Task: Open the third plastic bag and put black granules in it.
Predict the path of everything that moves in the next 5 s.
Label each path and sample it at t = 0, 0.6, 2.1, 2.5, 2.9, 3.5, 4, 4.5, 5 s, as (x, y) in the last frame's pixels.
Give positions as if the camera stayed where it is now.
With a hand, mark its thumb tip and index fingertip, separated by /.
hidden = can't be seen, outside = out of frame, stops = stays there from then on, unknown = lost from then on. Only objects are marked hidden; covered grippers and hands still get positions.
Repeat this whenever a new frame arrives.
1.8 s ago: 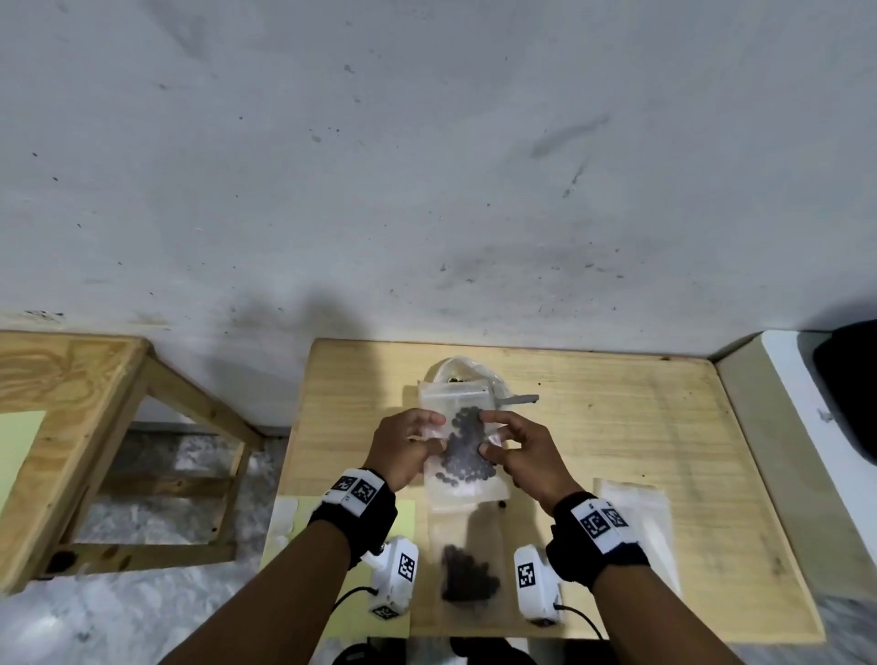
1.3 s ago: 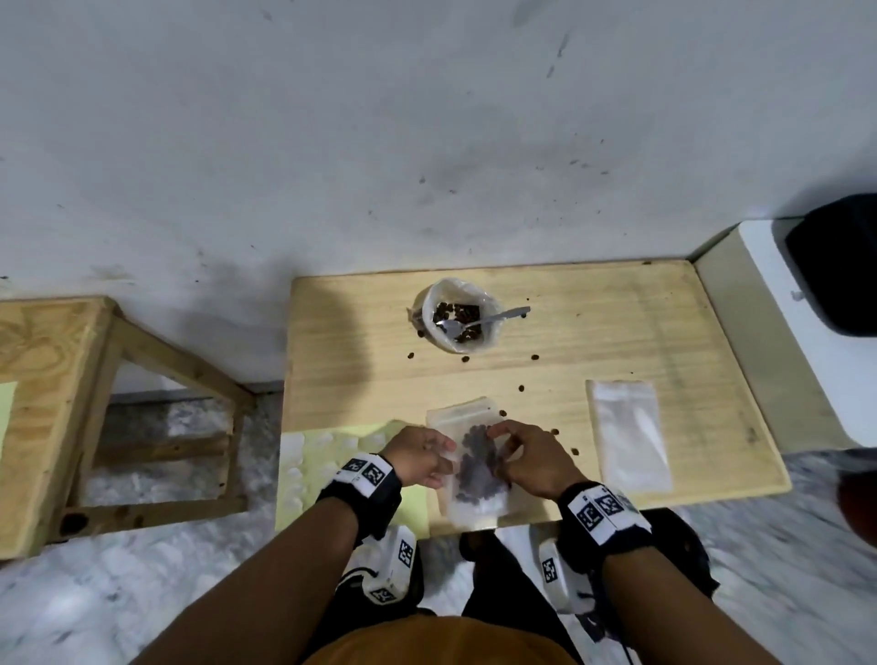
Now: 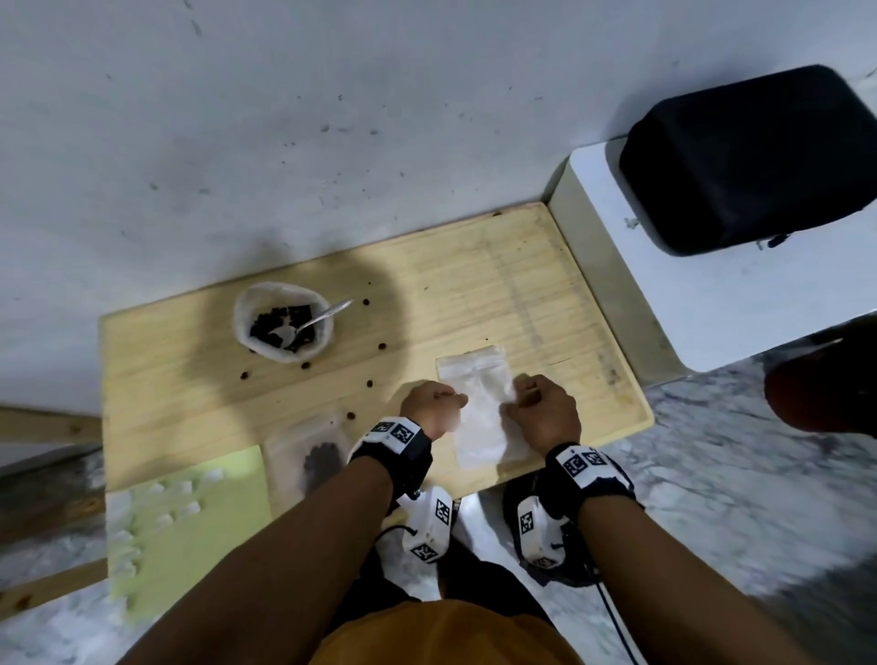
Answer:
clear plastic zip bag: (481, 406) (443, 403) (256, 390) (270, 399) (267, 390) (253, 375) (262, 382) (249, 378) (243, 360)
left hand: (464, 399)/(456, 404) (415, 370)/(427, 363) (239, 373)/(247, 390) (252, 379)/(248, 403) (246, 364)/(241, 391) (296, 412)/(227, 318) (294, 425)/(236, 323) (275, 403)/(238, 341) (264, 368)/(240, 332)
right hand: (508, 406)/(516, 396) (483, 396)/(476, 373) (254, 388)/(257, 389) (278, 386)/(284, 387) (270, 370)/(276, 369) (270, 365)/(266, 357) (279, 375)/(260, 365) (279, 360)/(270, 348) (321, 306)/(346, 302)

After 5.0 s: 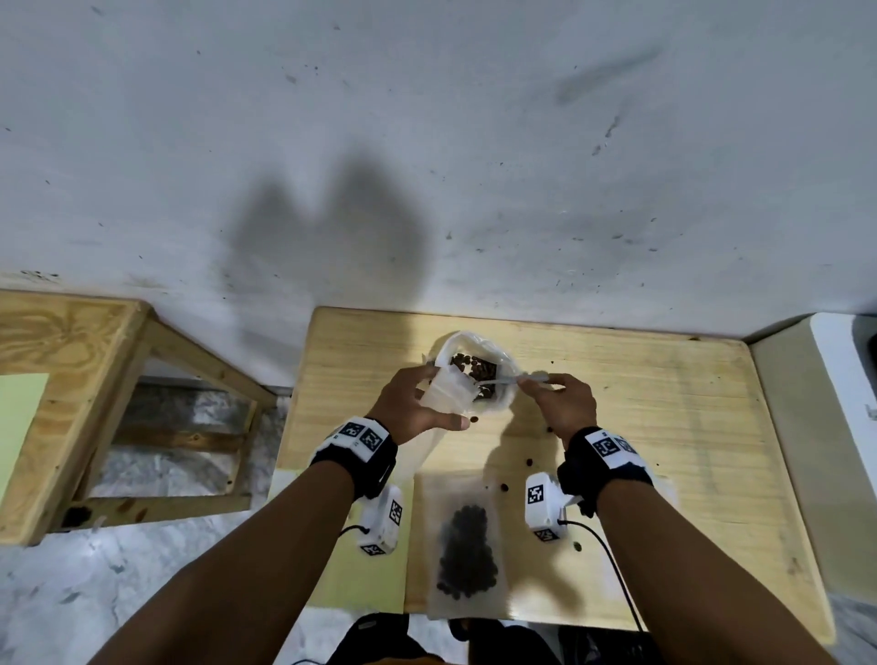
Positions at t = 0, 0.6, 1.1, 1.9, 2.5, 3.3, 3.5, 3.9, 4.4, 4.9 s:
metal spoon: (506, 380) (501, 333) (483, 368) (517, 362) (515, 350) (485, 374) (477, 364) (501, 359) (497, 349) (493, 341)
left hand: (468, 422)/(439, 372) (483, 427)/(456, 380) (482, 435)/(455, 382) (470, 433)/(443, 375) (471, 438)/(444, 376) (471, 440)/(451, 382) (473, 441)/(451, 382) (468, 429)/(440, 373) stops
right hand: (521, 376)/(538, 377) (527, 368)/(539, 377) (496, 402)/(514, 418) (560, 392)/(582, 401) (547, 376)/(566, 388) (496, 419)/(520, 434) (497, 411)/(520, 422) (539, 406)/(562, 413) (519, 393)/(541, 402) (519, 390)/(531, 405)

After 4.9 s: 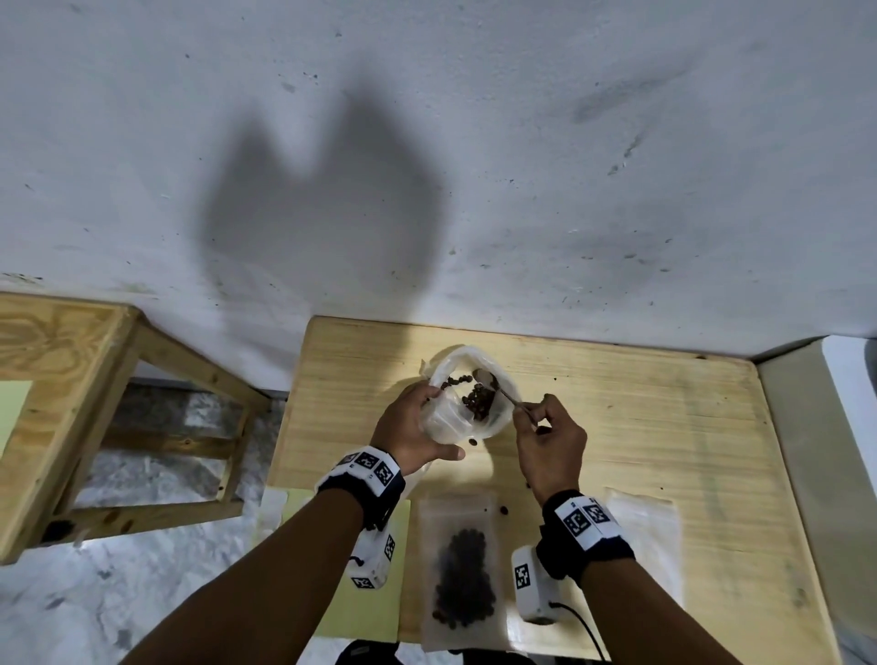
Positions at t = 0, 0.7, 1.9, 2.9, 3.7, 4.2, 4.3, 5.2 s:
clear plastic zip bag: (444, 422) (450, 429) (441, 426) (465, 438) (484, 475) (488, 473) (491, 471) (461, 605)
metal spoon: (506, 394) (481, 413) (507, 396) hidden hidden hidden hidden (491, 407)
left hand: (465, 453)/(441, 392) (472, 464)/(452, 399) (464, 451)/(434, 389) (501, 467)/(460, 370) (476, 400)/(476, 396) (463, 406)/(461, 404) (453, 427)/(444, 379) (423, 565)/(427, 548)
right hand: (521, 411)/(534, 428) (486, 425)/(512, 440) (536, 393)/(558, 403) (474, 431)/(481, 427) (506, 406)/(515, 416) (524, 396)/(539, 422) (530, 395)/(537, 409) (499, 578)/(474, 569)

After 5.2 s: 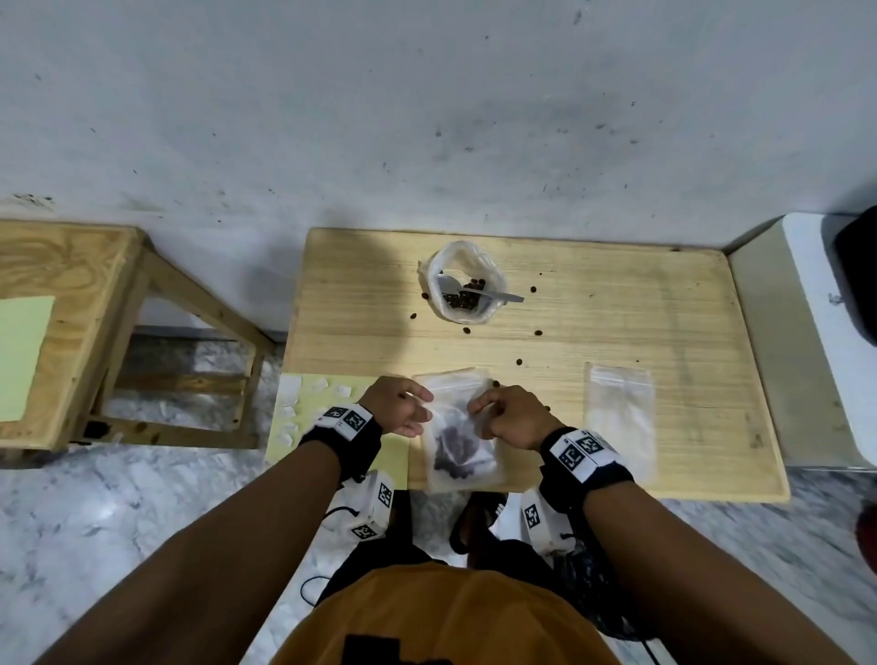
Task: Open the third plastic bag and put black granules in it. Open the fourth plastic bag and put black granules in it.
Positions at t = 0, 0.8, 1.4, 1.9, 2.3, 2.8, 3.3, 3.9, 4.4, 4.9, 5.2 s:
clear plastic zip bag: (621, 420) (603, 421) (604, 426) (612, 417) (570, 404) (468, 375) (452, 321) (465, 338) (477, 334) (476, 329) (473, 339)
left hand: (426, 420)/(428, 406) (540, 396)/(537, 389) (615, 407)/(601, 397) (616, 397)/(618, 386) (571, 353)/(590, 353) (465, 336)/(478, 331) (463, 307)/(440, 322) (460, 312)/(458, 324) (462, 319)/(450, 343) (498, 370)/(462, 272) (484, 377)/(468, 276)
right hand: (493, 425)/(470, 419) (615, 406)/(621, 393) (643, 425)/(661, 416) (665, 419)/(673, 414) (636, 383)/(633, 365) (505, 359)/(504, 362) (458, 343)/(463, 333) (464, 339)/(473, 341) (485, 327)/(500, 332) (490, 318)/(502, 311) (488, 328)/(480, 319)

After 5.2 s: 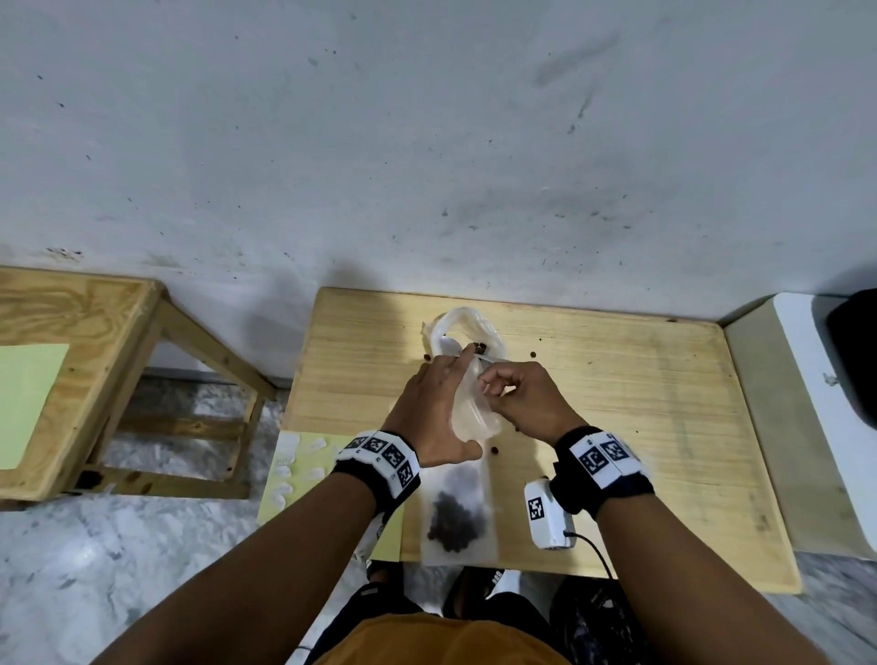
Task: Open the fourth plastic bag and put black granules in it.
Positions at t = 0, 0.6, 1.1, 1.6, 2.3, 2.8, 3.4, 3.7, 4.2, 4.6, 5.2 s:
clear plastic zip bag: (473, 404) (470, 407) (464, 412) (459, 402) (431, 373) (431, 373) (431, 372) (430, 375) (431, 373) (430, 375) (426, 379)
metal spoon: (485, 358) (485, 358) (485, 358) (485, 358) (488, 356) (501, 329) (496, 318) (502, 325) (490, 324) (484, 328) (503, 326)
left hand: (482, 449)/(469, 347) (476, 447)/(464, 350) (468, 457)/(454, 360) (482, 436)/(458, 361) (463, 372)/(447, 347) (463, 371)/(435, 337) (464, 365)/(439, 341) (459, 380)/(433, 339) (462, 368)/(436, 341) (459, 370)/(430, 341) (455, 361)/(434, 343)
right hand: (487, 398)/(479, 391) (487, 400)/(466, 382) (486, 406)/(464, 386) (481, 399)/(462, 384) (492, 361)/(507, 370) (518, 332)/(523, 336) (507, 325)/(514, 332) (511, 335)/(516, 341) (500, 336)/(506, 346) (498, 337)/(505, 345) (511, 335)/(521, 339)

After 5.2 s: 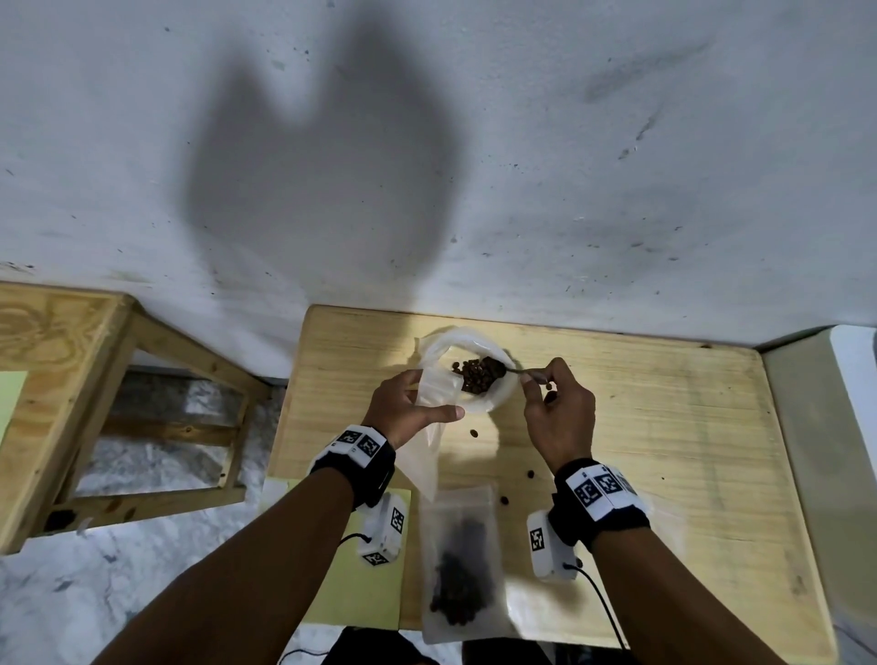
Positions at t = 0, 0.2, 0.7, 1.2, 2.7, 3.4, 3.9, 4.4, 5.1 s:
clear plastic zip bag: (429, 428) (430, 426) (431, 423) (432, 417) (442, 418) stops
metal spoon: (519, 372) (522, 369) (523, 380) (518, 389) (530, 379) (524, 375) (518, 379) (515, 395) (526, 389)
left hand: (463, 413)/(438, 381) (465, 412)/(442, 382) (467, 415)/(438, 379) (465, 425)/(439, 378) (478, 435)/(443, 376) (460, 444)/(438, 381) (460, 441)/(436, 380) (467, 440)/(442, 382) (462, 448)/(441, 385)
right hand: (528, 378)/(539, 386) (535, 379)/(540, 386) (544, 379)/(552, 385) (535, 401)/(546, 401) (542, 388)/(558, 399) (541, 384)/(551, 392) (532, 389)/(542, 400) (534, 399)/(549, 408) (555, 398)/(569, 399)

